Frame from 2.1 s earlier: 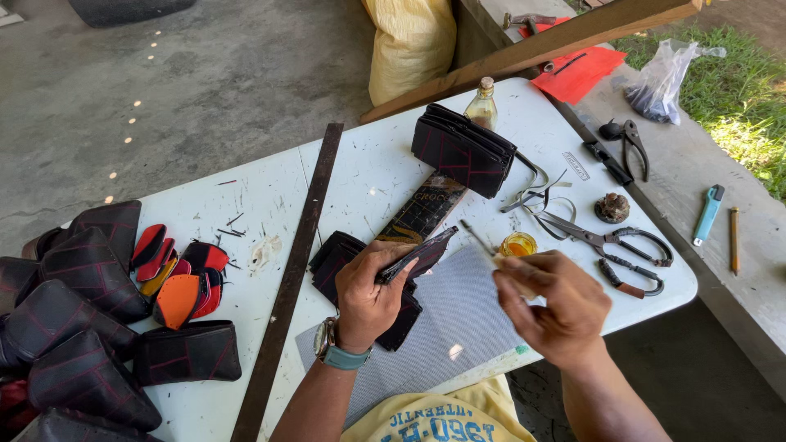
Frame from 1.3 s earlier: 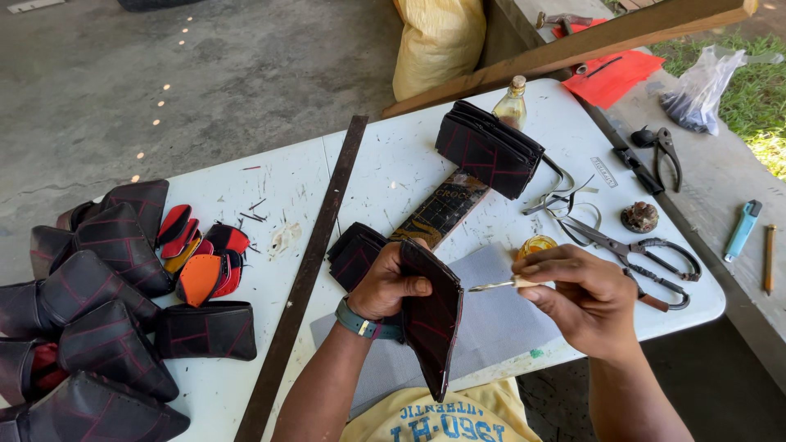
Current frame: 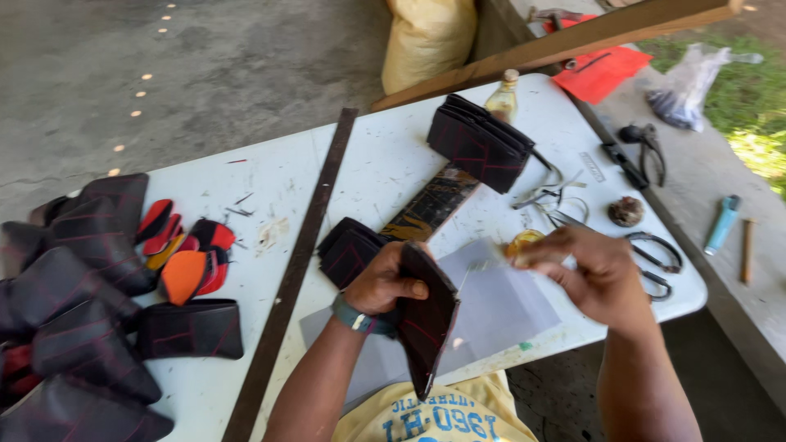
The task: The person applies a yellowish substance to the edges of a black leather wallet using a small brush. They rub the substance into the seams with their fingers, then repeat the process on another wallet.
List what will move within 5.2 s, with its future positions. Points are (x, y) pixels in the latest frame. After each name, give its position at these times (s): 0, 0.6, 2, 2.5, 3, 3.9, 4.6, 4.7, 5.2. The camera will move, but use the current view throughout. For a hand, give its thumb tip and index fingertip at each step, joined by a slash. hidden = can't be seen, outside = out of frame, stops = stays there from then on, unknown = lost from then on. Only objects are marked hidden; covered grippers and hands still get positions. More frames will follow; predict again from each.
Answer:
black leather wallet with red stitching: (426, 317) (434, 321) (431, 225) (418, 217) (402, 213) (399, 213) (415, 222) (414, 222) (419, 226)
small brush with wooden handle: (506, 257) hidden (517, 258) (520, 278) (525, 299) (512, 285) (493, 278) (501, 257) (511, 264)
left hand: (430, 292)/(430, 277) (431, 344)/(434, 322) (445, 258)/(452, 250) (443, 266)/(444, 238) (438, 266)/(432, 233) (432, 267)/(425, 227) (429, 262)/(435, 242) (429, 261)/(435, 243) (431, 263)/(438, 253)
right hand: (534, 267)/(527, 258) (524, 232)/(542, 233) (531, 273)/(534, 257) (540, 291)/(538, 277) (557, 289)/(535, 287) (542, 292)/(530, 278) (512, 290)/(514, 281) (517, 270)/(520, 268) (522, 274)/(533, 267)

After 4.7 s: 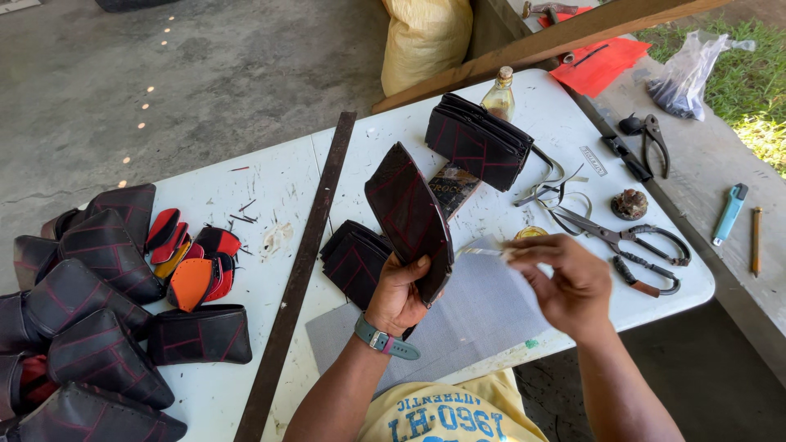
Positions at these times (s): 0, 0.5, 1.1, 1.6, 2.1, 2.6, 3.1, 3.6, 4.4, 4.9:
black leather wallet with red stitching: (410, 221) (416, 225) (423, 230) (417, 221) (411, 220) (434, 240) (390, 241) (394, 260) (439, 256) (441, 255)
small brush with wooden handle: (497, 253) (506, 259) (531, 239) (504, 268) (533, 272) (542, 240) (574, 253) hidden hidden (565, 259)
left hand: (427, 259)/(432, 241) (429, 261)/(436, 251) (434, 264)/(443, 255) (434, 261)/(437, 237) (430, 262)/(431, 238) (442, 289)/(451, 254) (403, 277)/(400, 246) (399, 263)/(400, 248) (429, 260)/(438, 234) (428, 265)/(442, 234)
right hand: (513, 265)/(517, 262) (518, 269)/(529, 261) (543, 235)/(551, 244) (518, 276)/(519, 270) (540, 290)/(544, 271) (526, 248)/(524, 235) (570, 260)/(579, 241) (514, 275)/(523, 244) (529, 321)/(498, 247) (465, 322)/(461, 250)

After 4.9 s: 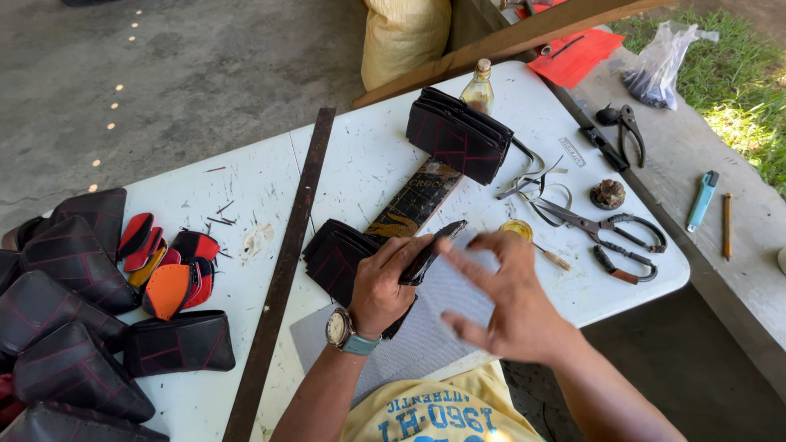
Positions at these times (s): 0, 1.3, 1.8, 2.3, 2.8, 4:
black leather wallet with red stitching: (426, 254) (419, 256) (438, 266) (439, 259) (432, 255) (451, 268)
left hand: (414, 264)/(427, 233) (402, 262)/(419, 238) (425, 270)/(442, 251) (424, 265)/(442, 243) (414, 264)/(428, 238) (451, 270)/(449, 258)
right hand: (451, 322)/(446, 249) (521, 260)/(523, 230) (519, 251)/(524, 239) (474, 335)/(459, 271) (460, 312)/(454, 262) (509, 261)/(511, 232)

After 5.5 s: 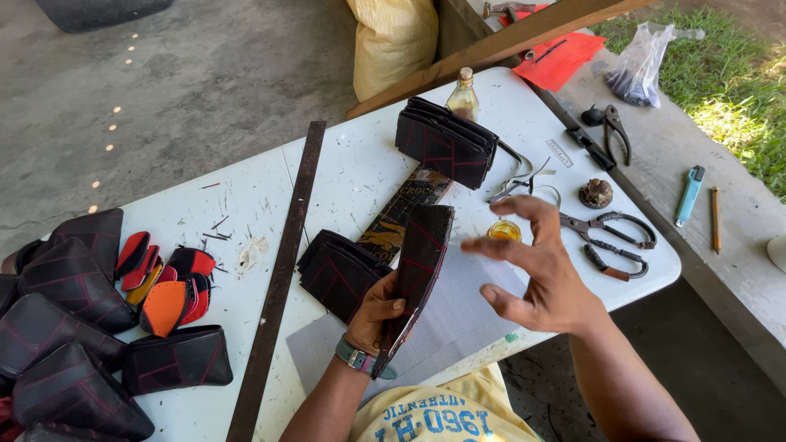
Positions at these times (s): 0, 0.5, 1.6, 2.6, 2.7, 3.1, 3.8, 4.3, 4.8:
black leather wallet with red stitching: (415, 280) (414, 275) (421, 271) (413, 262) (412, 260) (401, 263) (424, 252) (426, 250) (414, 240)
left hand: (403, 301)/(421, 277) (401, 298)/(419, 277) (404, 297)/(423, 278) (407, 290)/(416, 256) (407, 289)/(417, 255) (396, 295)/(401, 254) (420, 284)/(425, 247) (422, 283)/(428, 247) (416, 267)/(421, 237)
right hand: (487, 295)/(470, 247) (471, 317)/(442, 259) (483, 267)/(467, 228) (464, 299)/(441, 268) (463, 307)/(431, 282) (516, 264)/(503, 223) (519, 330)/(494, 279) (476, 344)/(453, 272) (458, 367)/(435, 325)

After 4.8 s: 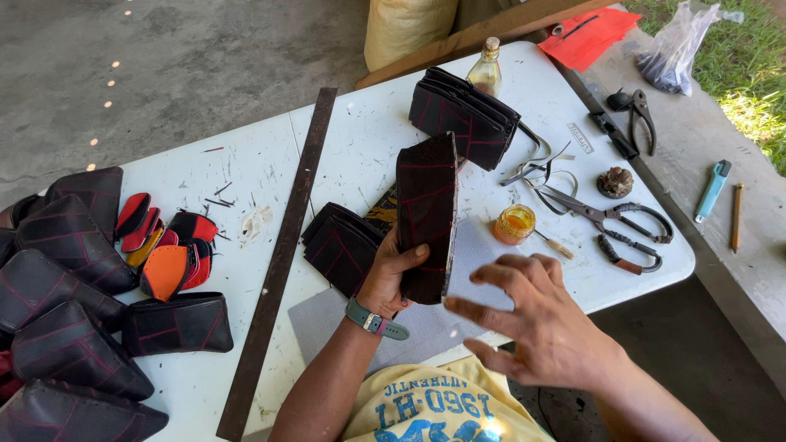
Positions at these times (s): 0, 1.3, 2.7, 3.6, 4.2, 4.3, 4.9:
black leather wallet with red stitching: (426, 219) (438, 253) (390, 209) (423, 218) stops
left hand: (427, 246)/(433, 216) (422, 284)/(442, 248) (403, 238)/(402, 206) (425, 225)/(430, 227) (421, 220)/(423, 222) stops
right hand: (466, 348)/(447, 305) (512, 217)/(507, 152) (515, 250)/(521, 220) (493, 266)/(487, 204) (473, 280)/(463, 226) (463, 296)/(447, 259) (485, 238)/(492, 179)

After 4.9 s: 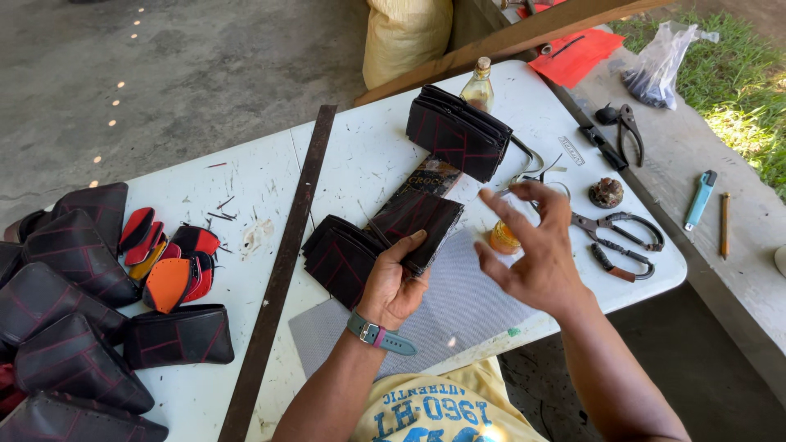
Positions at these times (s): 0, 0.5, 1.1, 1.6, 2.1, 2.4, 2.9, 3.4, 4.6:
black leather wallet with red stitching: (418, 227) (419, 224) (416, 222) (371, 216) (351, 307) (336, 314) (348, 333) (339, 327) (399, 297)
left hand: (417, 232)/(417, 234) (417, 229)/(416, 233) (414, 227)/(417, 230) (377, 240)/(377, 226) (331, 293)/(365, 289) (311, 287)/(348, 303) (316, 305)/(362, 317) (313, 303)/(356, 313) (401, 326)/(410, 306)
right hand: (479, 249)/(484, 191) (465, 282)/(443, 242) (455, 290)/(422, 265) (512, 264)/(511, 229) (523, 267)/(527, 235) (520, 331)/(484, 274) (474, 339)/(450, 281) (491, 372)/(458, 316) (519, 255)/(514, 234)

